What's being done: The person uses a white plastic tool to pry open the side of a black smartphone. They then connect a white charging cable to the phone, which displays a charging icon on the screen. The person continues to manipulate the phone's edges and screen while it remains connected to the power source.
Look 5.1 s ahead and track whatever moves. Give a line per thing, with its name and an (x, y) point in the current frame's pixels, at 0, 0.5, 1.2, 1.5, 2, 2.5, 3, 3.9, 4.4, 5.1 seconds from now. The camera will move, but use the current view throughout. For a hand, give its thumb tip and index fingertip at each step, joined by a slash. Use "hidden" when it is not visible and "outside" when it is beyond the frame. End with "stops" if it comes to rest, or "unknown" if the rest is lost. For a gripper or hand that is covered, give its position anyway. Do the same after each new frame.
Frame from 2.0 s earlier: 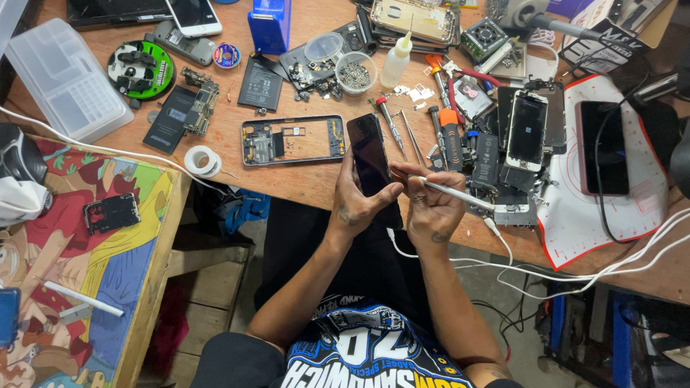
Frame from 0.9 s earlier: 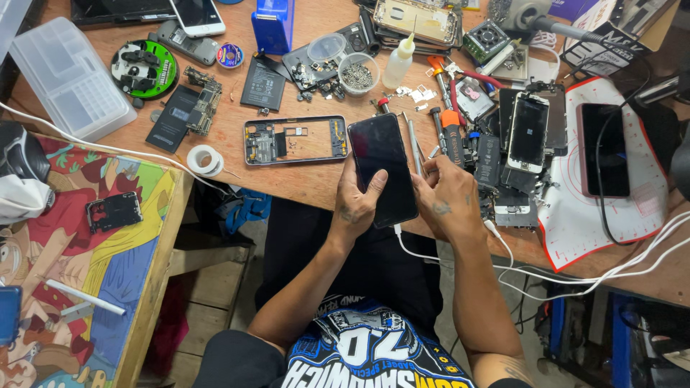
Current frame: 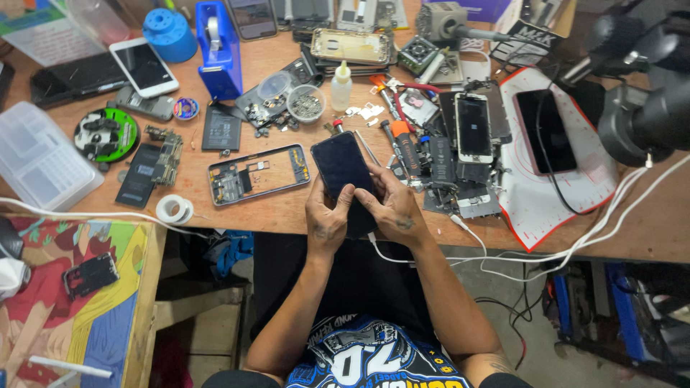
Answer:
black smartphone: (347, 181) (373, 177) (403, 190) (405, 193) (396, 193) (343, 195) (333, 199) (361, 203) (364, 207) (342, 205)
white charging cable: (381, 254) (407, 257) (433, 278) (435, 280) (429, 280) (389, 266) (379, 266) (383, 267) (384, 271) (388, 273)
left hand: (353, 184)/(347, 167) (379, 181)/(371, 165) (399, 193)/(396, 181) (403, 197)/(401, 184) (392, 198)/(388, 181) (337, 195)/(332, 178) (325, 199)/(326, 189) (353, 213)/(355, 202) (356, 216)/(357, 206) (337, 207)/(337, 196)
right hand: (357, 193)/(363, 163) (383, 190)/(393, 159) (414, 206)/(427, 176) (417, 206)/(430, 177) (409, 207)/(421, 177) (407, 195)/(412, 173) (360, 193)/(366, 185) (379, 173)/(382, 170) (381, 171)/(385, 171) (367, 194)/(366, 183)

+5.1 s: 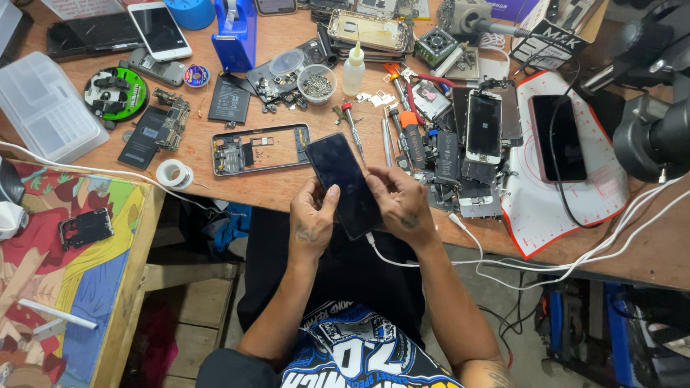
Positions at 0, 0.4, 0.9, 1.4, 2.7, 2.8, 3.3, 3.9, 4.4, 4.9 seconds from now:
black smartphone: (344, 185) (346, 182) (352, 178) stops
left hand: (338, 186)/(340, 176) (343, 180)/(347, 178) (345, 175)/(347, 163) (343, 184)/(330, 165) (336, 157)/(335, 138) (338, 158)/(340, 141) (337, 155)/(342, 144) stops
right hand: (370, 177)/(370, 167) (357, 191)/(366, 176) (361, 186)/(372, 172) (359, 182)/(370, 166) (358, 151)/(364, 137) stops

